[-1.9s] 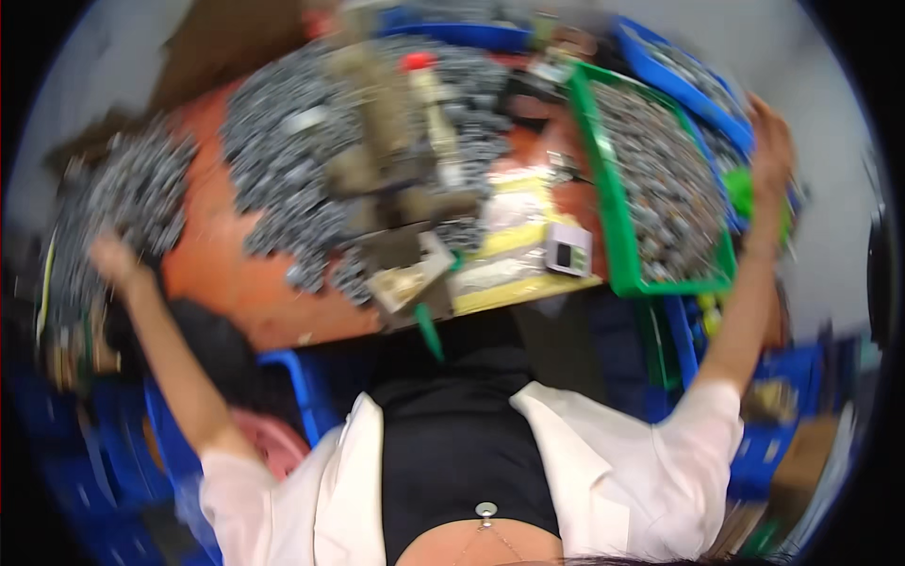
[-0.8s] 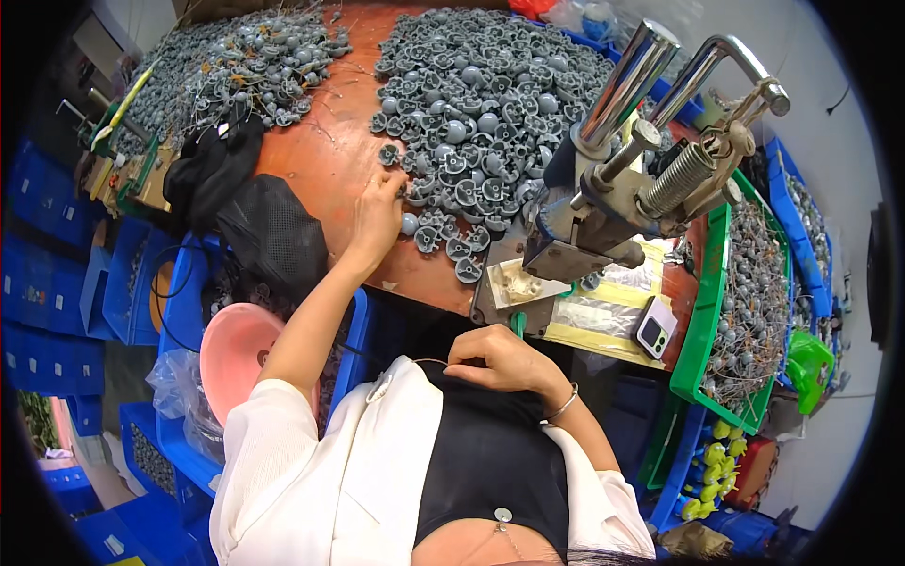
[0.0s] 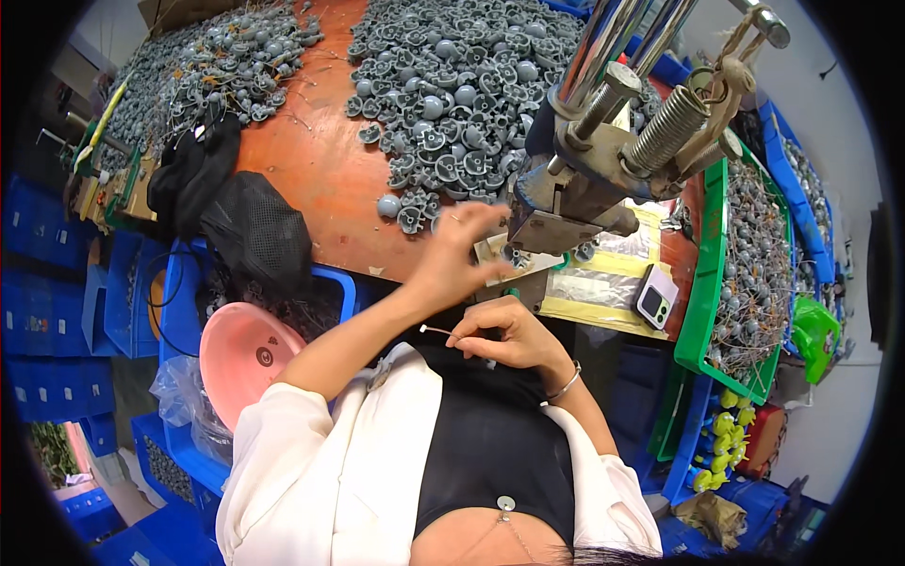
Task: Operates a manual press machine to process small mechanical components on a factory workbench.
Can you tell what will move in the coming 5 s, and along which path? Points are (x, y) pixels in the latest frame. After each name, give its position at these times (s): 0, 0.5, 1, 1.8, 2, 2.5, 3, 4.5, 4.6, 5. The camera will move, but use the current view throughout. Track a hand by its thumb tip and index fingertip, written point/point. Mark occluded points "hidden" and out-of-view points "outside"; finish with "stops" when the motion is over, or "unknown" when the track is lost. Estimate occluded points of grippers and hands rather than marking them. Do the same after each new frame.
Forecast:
press lever with red knob: hidden hidden hidden hidden hidden hidden hidden hidden (636, 130) (585, 337)
thin wire with grey ball and white connector: (455, 335) (459, 336) (461, 306) (464, 284) (466, 281) (477, 299) (481, 291) (501, 272) (495, 262) (492, 258)
grey plastic half shell: (512, 255) (514, 255) (514, 255) (514, 255) (514, 255) (514, 255) (514, 255) (514, 255) (508, 259) (488, 271)
small grey plastic joint piece: hidden hidden (387, 164) (457, 220) (468, 249) (476, 292) (487, 290) (510, 257) (503, 262) (483, 275)
left hand: (503, 264)/(497, 221) (416, 172)/(412, 156) (393, 164)/(390, 152) (439, 236)/(438, 222) (456, 266)/(459, 246) (446, 284)/(466, 270) (483, 302)/(484, 285) (493, 264)/(497, 254) (492, 261)/(495, 251) (487, 258)/(485, 247)
right hand: (459, 346)/(461, 350) (457, 342)/(463, 345) (464, 309)/(454, 317) (464, 263)/(459, 293) (469, 263)/(452, 287) (491, 277)/(477, 276) (500, 285)/(502, 283) (627, 93)/(622, 68) (694, 164)/(707, 116) (559, 390)/(599, 376)

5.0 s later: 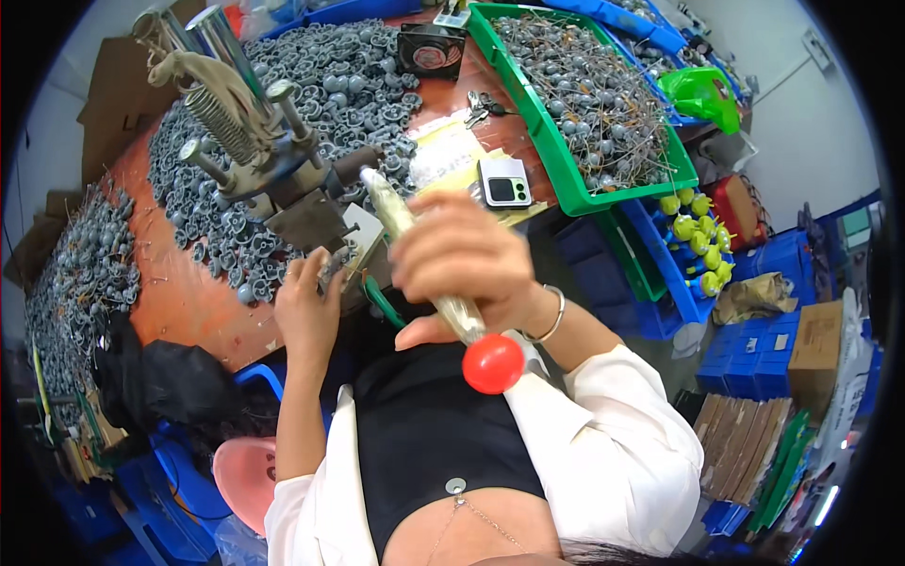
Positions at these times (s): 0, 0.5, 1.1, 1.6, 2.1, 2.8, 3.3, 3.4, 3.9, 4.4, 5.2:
press lever with red knob: (431, 269) (318, 77) hidden hidden hidden hidden hidden hidden hidden hidden hidden
thin wire with grey ball and white connector: (334, 269) (306, 328) hidden hidden hidden hidden hidden hidden hidden hidden hidden
thin wire with grey ball and white connector: hidden (609, 157) (672, 80) (567, 157) (351, 384) (337, 345) (313, 309) (312, 307) (314, 298) (313, 309) (353, 279)
grey plastic half shell: (328, 282) (307, 320) hidden hidden hidden hidden hidden hidden hidden hidden hidden
small grey plastic joint piece: (330, 287) (312, 324) hidden hidden hidden hidden hidden hidden hidden hidden hidden
grey plastic half shell: hidden hidden hidden (264, 288) (330, 260) (339, 256) stops
small grey plastic joint piece: hidden hidden hidden hidden hidden hidden (268, 271) (266, 276) (284, 280) (295, 295) (359, 270)
left hand: (330, 272)/(323, 265) (243, 312)/(260, 320) (239, 293)/(231, 283) (282, 296)/(264, 278) (354, 263)/(331, 245) (241, 251)/(238, 243) (264, 281)/(258, 256) (265, 287)/(259, 259) (284, 295)/(271, 260) (294, 317)/(284, 274) (265, 289)/(227, 281)
right hand: (402, 333)/(420, 296) (608, 132)/(612, 135) (684, 38)/(678, 40) (669, 83)/(646, 86) (357, 381)/(360, 378) (337, 351)/(343, 360) (314, 305)/(324, 333) (315, 302)/(323, 328) (313, 297)/(318, 328) (310, 305)/(309, 331) (349, 278)/(353, 269)

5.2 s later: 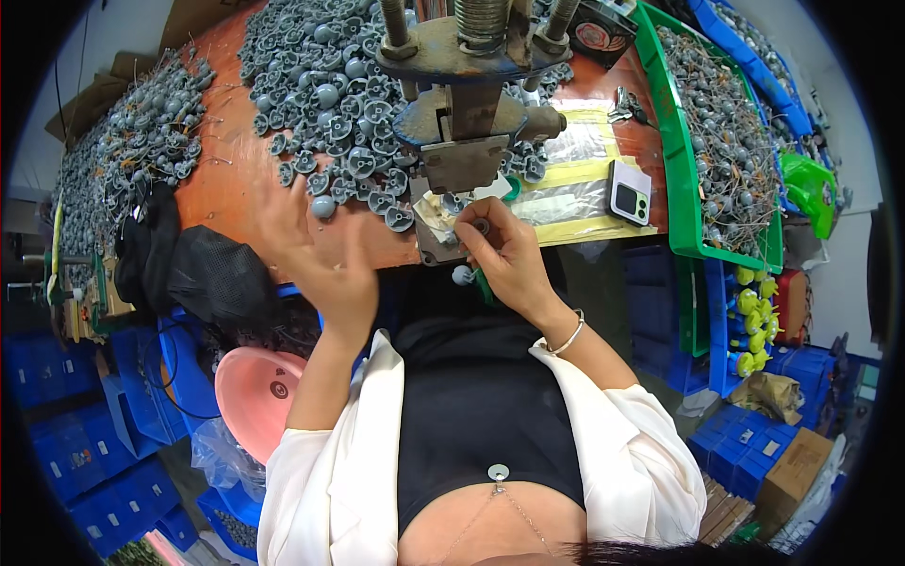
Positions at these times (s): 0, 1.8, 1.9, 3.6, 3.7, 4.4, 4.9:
press lever with red knob: hidden (594, 251) (610, 208) hidden hidden hidden hidden
thin wire with grey ball and white connector: (460, 233) (433, 219) (433, 220) hidden hidden hidden hidden
thin wire with grey ball and white connector: hidden hidden hidden (595, 260) (474, 354) (411, 315) (397, 314)
small grey plastic joint piece: (470, 226) (444, 210) (444, 210) hidden hidden hidden hidden
grey plastic half shell: hidden hidden hidden (338, 193) (399, 202) (449, 207) (449, 205)
left hand: (365, 216)/(321, 193) (427, 231)/(430, 225) (427, 239)/(430, 234) (362, 196)/(347, 178) (417, 208)/(409, 190) (470, 220)/(454, 188) (465, 219)/(454, 186)
right hand: (456, 232)/(462, 223) (561, 239)/(588, 228) (594, 202)/(617, 190) (697, 254)/(691, 258) (501, 318)/(497, 316) (424, 335)/(433, 322) (411, 329)/(423, 323)

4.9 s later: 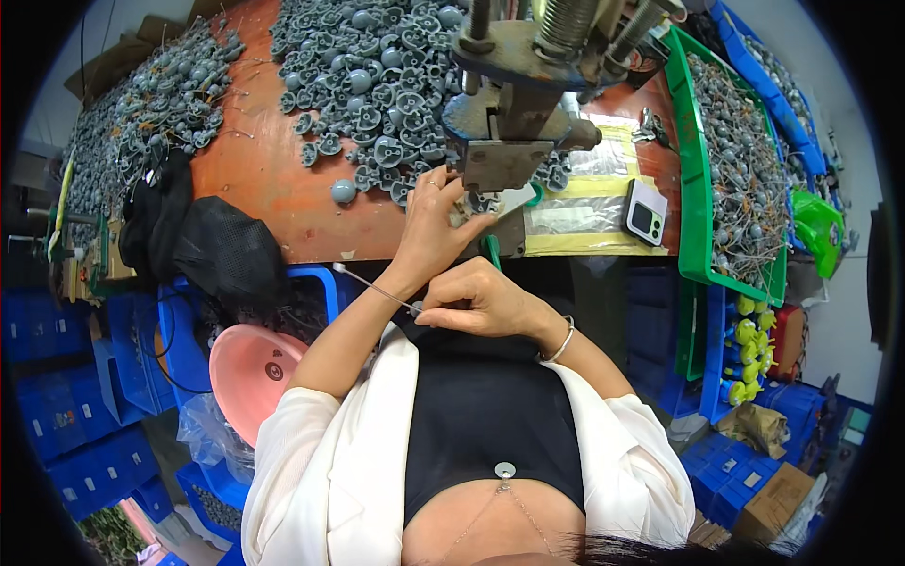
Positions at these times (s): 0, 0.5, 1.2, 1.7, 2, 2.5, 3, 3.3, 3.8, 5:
press lever with red knob: hidden hidden hidden hidden hidden hidden hidden hidden (537, 254) (504, 41)
thin wire with grey ball and white connector: (410, 306) (421, 271) (437, 226) (440, 233) (450, 238) (479, 225) (479, 224) (479, 227) (467, 212) hidden
small grey plastic joint piece: hidden (350, 154) (382, 187) (437, 215) (446, 234) (471, 220) (478, 208) (477, 205) hidden hidden
left hand: (485, 219)/(478, 186) (356, 157)/(354, 143) (372, 194)/(380, 175) (421, 233)/(429, 211) (344, 205)/(345, 181) (462, 240)/(456, 222) (465, 215)/(466, 203) (462, 214)/(465, 202) (455, 216)/(455, 205) (329, 160)/(323, 136)
right hand: (424, 323)/(435, 317) (430, 289)/(415, 287) (438, 227)/(454, 244) (441, 223)/(429, 244) (454, 221)/(457, 221) (478, 228)/(489, 225) (504, 217)/(512, 215) (573, 44)/(555, 34) (543, 296)/(576, 293) unknown

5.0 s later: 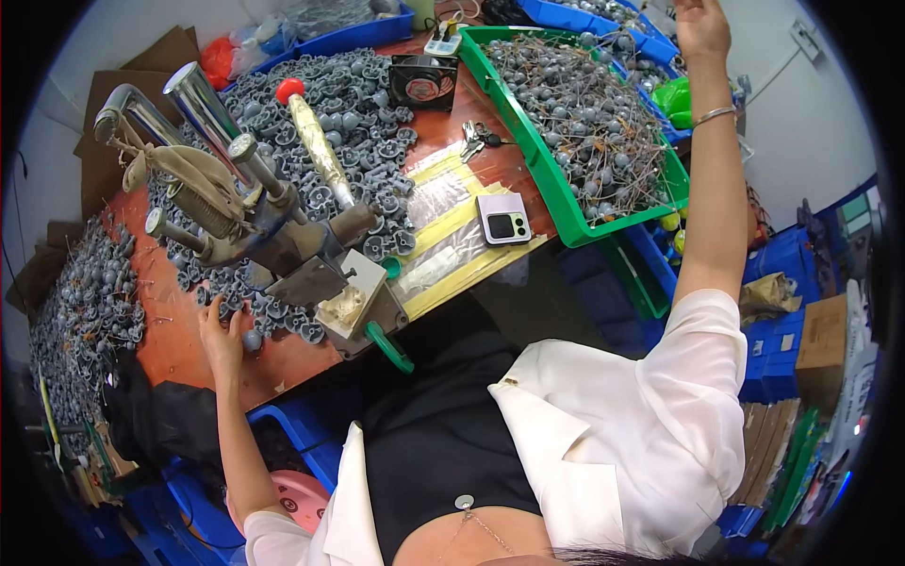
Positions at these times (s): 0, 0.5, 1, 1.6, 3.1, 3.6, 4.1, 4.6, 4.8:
thin wire with grey ball and white connector: hidden (653, 43) (649, 45) (391, 367) (323, 345) (322, 346) (338, 348) (347, 312) (353, 312)
grey plastic half shell: (226, 310) (223, 318) (205, 325) (345, 301) stops
small grey plastic joint piece: hidden hidden hidden hidden (291, 326) (309, 341) (330, 345) (344, 302) (349, 302)
left hand: (236, 314)/(223, 296) (232, 310)/(226, 298) (215, 307)/(210, 302) (359, 310)/(348, 288) (286, 342)/(284, 324) (296, 363)/(298, 333) (254, 355)/(248, 330) (343, 314)/(332, 304) (345, 313)/(335, 302)
right hand: outside outside outside (474, 342)/(450, 337) (320, 332)/(332, 343) (308, 342)/(313, 341) (333, 338)/(332, 332) (360, 312)/(360, 289) (358, 314)/(355, 292)

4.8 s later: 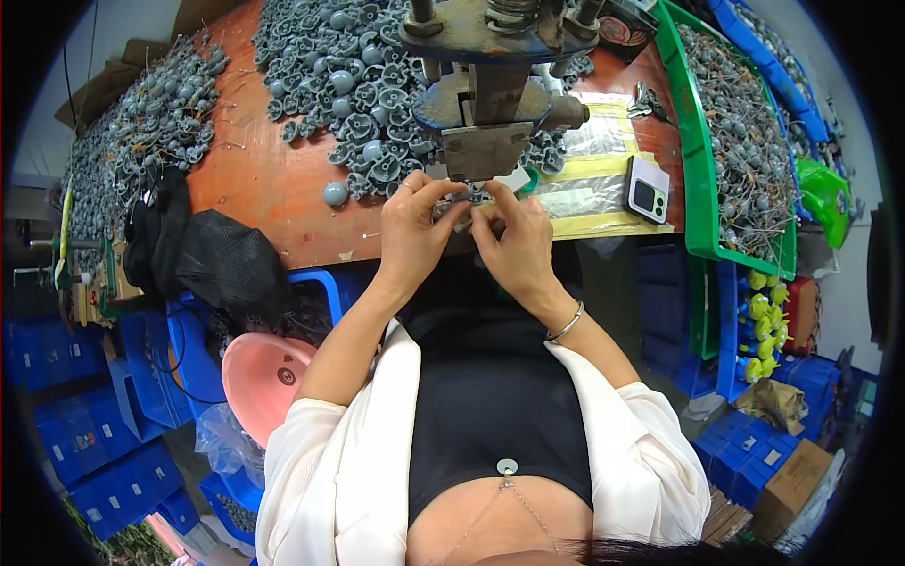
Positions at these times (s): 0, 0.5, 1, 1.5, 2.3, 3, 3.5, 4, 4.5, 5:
press lever with red knob: hidden hidden (569, 252) outside hidden hidden hidden hidden hidden hidden
thin wire with grey ball and white connector: (471, 207) (468, 218) (465, 204) (426, 295) hidden hidden hidden hidden hidden hidden
thin wire with grey ball and white connector: hidden hidden hidden hidden (777, 113) (418, 318) (421, 268) (425, 248) (420, 227) (421, 225)
grey plastic half shell: (477, 195) (477, 195) (447, 226) (412, 263) hidden hidden hidden hidden hidden hidden
small grey plastic joint piece: (471, 195) (472, 192) (442, 227) (408, 267) hidden hidden hidden hidden hidden hidden
grey plastic half shell: (335, 192) (335, 192) (335, 192) (335, 192) (317, 182) (469, 193) stops
small grey plastic joint piece: hidden hidden hidden hidden hidden hidden hidden (368, 124) (377, 174) (386, 184)
left hand: (461, 205)/(456, 189) (463, 203)/(459, 189) (457, 208)/(452, 195) (335, 230)/(354, 239) (326, 181)/(315, 166) (482, 206)/(468, 180) (371, 131)/(362, 122) (371, 131)/(364, 118) (357, 166)/(377, 146) (364, 175)/(394, 150)
right hand: (475, 212)/(484, 187) (550, 32)/(544, 14) (532, 275)/(575, 280) (699, 138)/(694, 121) (827, 135)/(817, 118) (436, 334)/(433, 332) (427, 281)/(425, 288) (429, 260)/(416, 264) (426, 222)/(421, 249) (427, 220)/(422, 246)

